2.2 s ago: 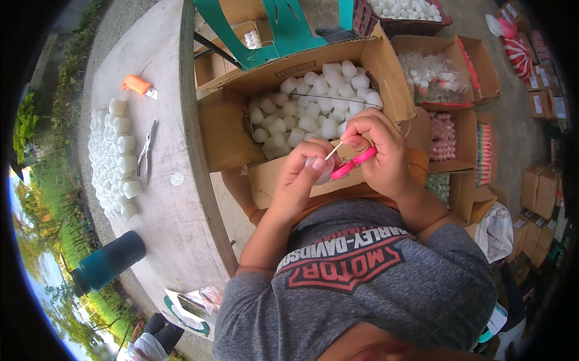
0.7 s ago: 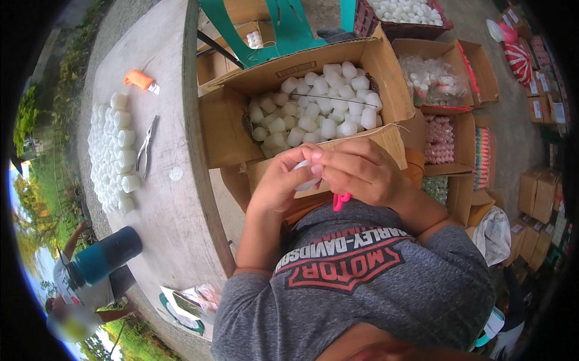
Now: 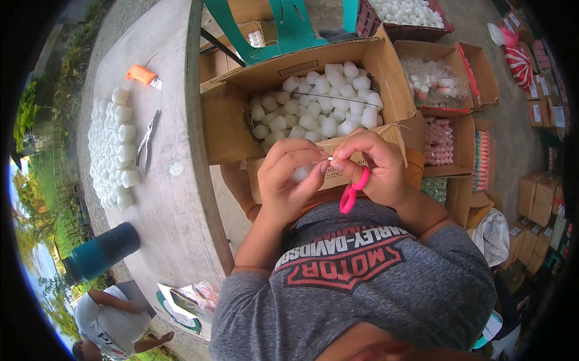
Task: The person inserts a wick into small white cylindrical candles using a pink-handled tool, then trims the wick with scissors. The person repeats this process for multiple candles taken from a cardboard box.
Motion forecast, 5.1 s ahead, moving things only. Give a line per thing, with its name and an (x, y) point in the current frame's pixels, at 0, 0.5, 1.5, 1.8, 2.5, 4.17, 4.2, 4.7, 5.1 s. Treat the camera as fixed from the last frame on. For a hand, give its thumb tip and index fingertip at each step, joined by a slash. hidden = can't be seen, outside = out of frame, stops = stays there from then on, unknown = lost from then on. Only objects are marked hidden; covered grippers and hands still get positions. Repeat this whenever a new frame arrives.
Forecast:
pink-handled scissors: (354, 185) (351, 171) (344, 169) (337, 200) (373, 146) (335, 194) (335, 194) (357, 206) (355, 168)
small white candle: (303, 171) (309, 165) (285, 144) (268, 126) (306, 160) (292, 182) (292, 182) (293, 178) hidden
white wick string: (330, 159) (338, 153) (285, 121) (272, 91) (329, 143) (321, 143) (321, 143) (328, 168) (336, 149)
left hand: (324, 164)/(320, 156) (327, 161)/(326, 157) (294, 147)/(282, 122) (278, 129)/(260, 106) (312, 155)/(314, 151) (297, 185)/(320, 147) (296, 184)/(319, 146) (303, 174)/(313, 166) (295, 123)/(294, 107)
right hand: (333, 166)/(340, 154) (343, 149)/(345, 141) (328, 160)/(321, 136) (315, 190)/(307, 180) (369, 127)/(361, 114) (334, 212)/(315, 192) (335, 211)/(316, 192) (338, 185)/(333, 162) (351, 155)/(347, 149)

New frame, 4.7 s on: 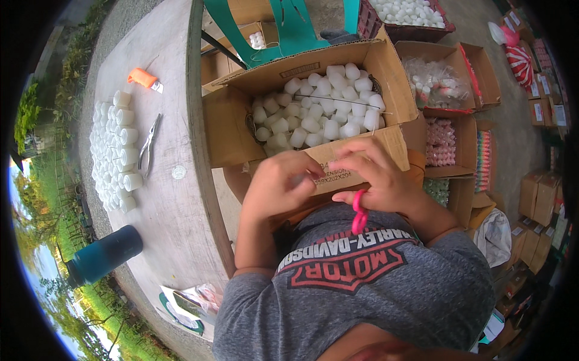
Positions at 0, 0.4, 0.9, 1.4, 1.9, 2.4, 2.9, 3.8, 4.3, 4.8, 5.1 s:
pink-handled scissors: (359, 209) (357, 171) (363, 171) (363, 179) (345, 169) (361, 162) (332, 121) (381, 148) (386, 151) (377, 148) (373, 146)
small white candle: hidden hidden hidden (328, 113) (311, 137) (301, 134) (248, 128) (241, 123) (244, 125) (277, 128) (285, 134)
white wick string: (329, 171) (337, 152) (344, 152) (362, 152) (333, 135) (339, 135) stops
thin metal rod: (337, 98) (337, 98) (337, 98) (337, 98) (337, 98) (337, 98) (312, 99) (319, 118) (324, 120) (324, 124) (327, 127)
left hand: (305, 177)/(314, 170) (296, 126)/(295, 109) (337, 116)/(352, 99) (331, 114)/(328, 99) (292, 140)/(305, 115) (292, 135)/(293, 113) (242, 120)/(248, 111) (252, 122)/(236, 109) (254, 124)/(239, 110) (273, 140)/(272, 118) (284, 143)/(282, 123)
right hand: (340, 188)/(335, 166) (353, 158)/(349, 152) (353, 160)/(353, 150) (362, 153)/(364, 151) (345, 152)/(339, 135) (357, 132)/(354, 117) (337, 106)/(337, 102) (395, 133)/(385, 118) (396, 136)/(388, 123) (383, 138)/(384, 130) (381, 136)/(382, 128)

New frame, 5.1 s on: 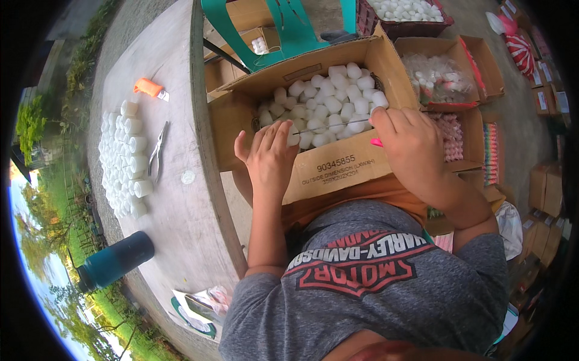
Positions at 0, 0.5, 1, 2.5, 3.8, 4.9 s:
pink-handled scissors: (377, 143) (421, 122) (462, 143) (421, 177) (469, 128) (420, 115)
white wick string: (349, 135) (349, 135) (349, 135) (393, 174) (403, 134) (399, 120)
thin metal rod: (331, 126) (345, 114) (376, 154) (373, 162) (355, 142) (373, 143)
left hand: (291, 144)/(288, 125) (326, 146)/(322, 144) (345, 164)/(336, 165) (366, 174)/(351, 170) (338, 148)/(330, 156) (267, 122)/(280, 114)
right hand: (385, 132)/(385, 124) (425, 83)/(417, 68) (466, 83)/(462, 77) (428, 147)/(424, 161) (473, 83)/(471, 79) (426, 84)/(409, 63)

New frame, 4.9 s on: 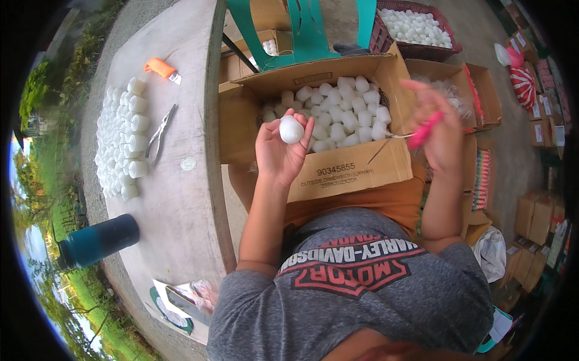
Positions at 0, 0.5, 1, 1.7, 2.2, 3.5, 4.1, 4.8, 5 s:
pink-handled scissors: (423, 131) (376, 166) (349, 189) (350, 188) (347, 186) (347, 187) (352, 192) (355, 202) (355, 202)
small white candle: (291, 129) (302, 137) (309, 146) (309, 149) (309, 149) (310, 150) (306, 151) (311, 155) (314, 158)
white wick string: (398, 136) (360, 141) (326, 155) (331, 159) (330, 158) (332, 158) (336, 164) (330, 169) (332, 171)
thin metal rod: (378, 152) (345, 94) stops
left hand: (275, 121)/(289, 115) (280, 125)/(301, 120) (284, 135)/(302, 123) (290, 143)/(302, 127) (297, 147)/(300, 128) (297, 149)/(299, 131) (287, 149)/(297, 132) (291, 152)/(303, 132) (303, 161)/(305, 135)
right hand: (433, 103)/(420, 83) (373, 151)/(372, 130) (338, 165)/(339, 151) (341, 163)/(344, 152) (338, 165)/(341, 153) (340, 161)/(345, 151) (347, 166)/(352, 157) (346, 175)/(351, 166) (346, 176)/(350, 165)

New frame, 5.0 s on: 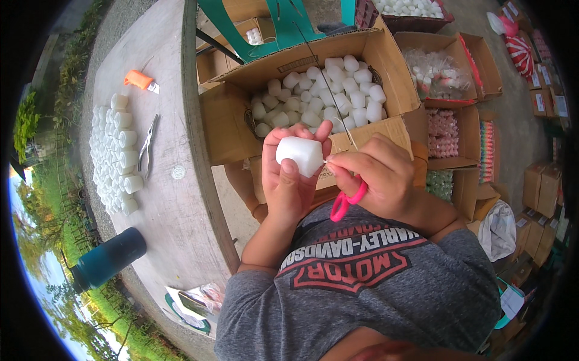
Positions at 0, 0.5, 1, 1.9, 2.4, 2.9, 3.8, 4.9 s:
pink-handled scissors: (348, 199) (345, 188) (341, 193) (346, 196) (350, 201) (350, 187) (428, 147) (348, 181)
small white candle: (299, 155) (293, 150) (296, 155) (299, 162) (303, 162) (295, 167) hidden hidden
white wick string: (326, 162) (320, 157) (323, 161) (315, 163) (320, 165) (323, 156) (405, 99) (315, 139)
left hand: (286, 162)/(288, 130) (274, 154)/(282, 127) (282, 160)/(282, 131) (320, 150)/(287, 125) (317, 148)/(295, 128) (320, 156)/(315, 153) (339, 103)/(337, 87) (251, 127)/(280, 110)
right hand: (337, 170)/(339, 160) (340, 172)/(334, 157) (333, 164)/(335, 156) (341, 171)/(339, 163) (348, 173)/(345, 164) (333, 159)/(331, 149) (431, 113)/(437, 101) (342, 157)/(343, 141)

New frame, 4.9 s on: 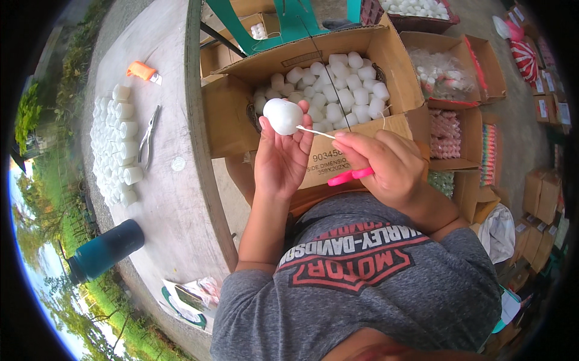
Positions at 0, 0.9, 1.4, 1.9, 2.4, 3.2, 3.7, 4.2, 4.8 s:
pink-handled scissors: (350, 176) (351, 178) (350, 174) (350, 172) (349, 169) (344, 175) (360, 188) (358, 185) (336, 183)
small white candle: (283, 116) (285, 120) (287, 122) (290, 125) (296, 128) (311, 165) (322, 177) (312, 169) (301, 138)
white wick string: (318, 133) (320, 133) (324, 129) (326, 136) (350, 171) (327, 148) (344, 159) (352, 155) (313, 144)
right hand: (345, 152)/(346, 136) (346, 153)/(348, 137) (343, 148)/(347, 133) (338, 147)/(341, 124) (333, 150)/(339, 131) (346, 148)/(342, 118) (343, 169)/(350, 158) (344, 161)/(339, 146) (327, 157)/(327, 145)

